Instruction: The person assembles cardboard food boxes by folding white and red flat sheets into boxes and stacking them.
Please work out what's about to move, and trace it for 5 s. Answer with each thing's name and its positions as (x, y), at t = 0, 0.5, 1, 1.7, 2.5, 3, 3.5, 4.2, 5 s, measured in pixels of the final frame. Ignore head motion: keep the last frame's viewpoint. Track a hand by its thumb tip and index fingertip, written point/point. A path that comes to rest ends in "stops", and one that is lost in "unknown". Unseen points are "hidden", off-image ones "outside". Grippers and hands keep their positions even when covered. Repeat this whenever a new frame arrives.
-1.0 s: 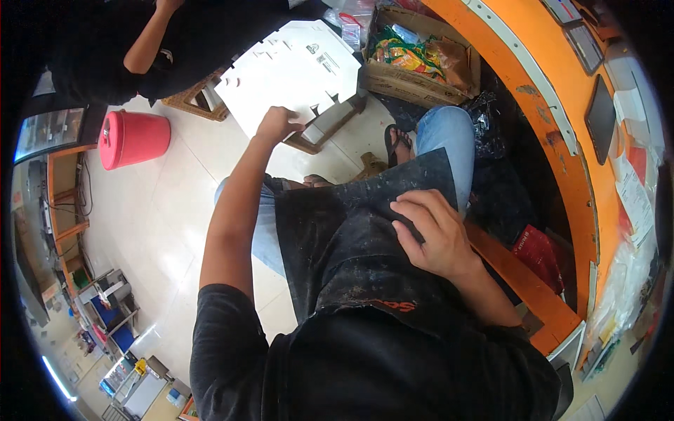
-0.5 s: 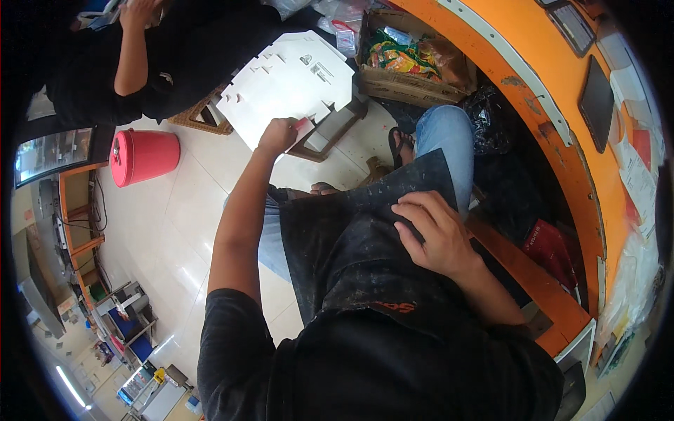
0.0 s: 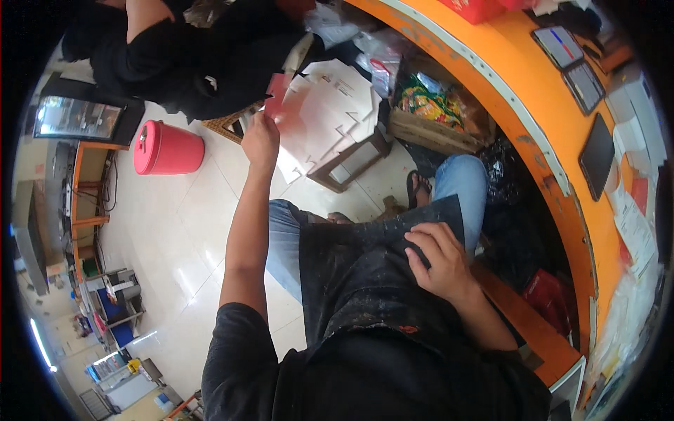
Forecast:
red and white cardboard food box: (284, 84) (295, 169) (331, 219) (322, 222) (334, 207) (347, 162) (353, 209) (376, 232) (379, 235)
left hand: (268, 117)/(266, 116) (296, 182)/(304, 164) (351, 221)/(347, 198) (314, 219)/(342, 198) (337, 201)/(334, 177) (290, 199)/(254, 195) (358, 249)/(356, 225) (374, 267)/(355, 235) (370, 266)/(353, 236)
right hand: (412, 249)/(411, 236) (357, 236)/(346, 204) (382, 264)/(371, 231) (379, 262)/(361, 225) (357, 248)/(367, 210) (397, 206)/(412, 170) (396, 219)/(379, 191) (375, 245)/(375, 208) (367, 256)/(364, 221)

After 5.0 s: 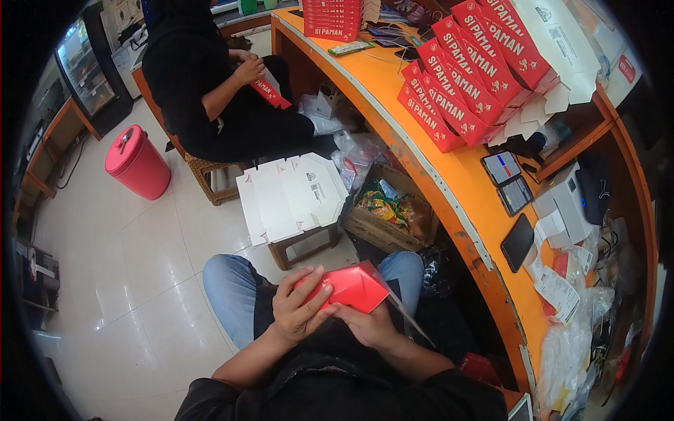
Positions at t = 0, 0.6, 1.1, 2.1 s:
red and white cardboard food box: (353, 288) (358, 266) (351, 276) (531, 24)
left hand: (340, 313)/(332, 287) (328, 297)/(332, 283) (333, 285)/(329, 271) (295, 243)/(291, 231)
right hand: (337, 307)/(339, 280) (376, 279)/(367, 284) (338, 288)/(342, 286) (547, 44)/(550, 31)

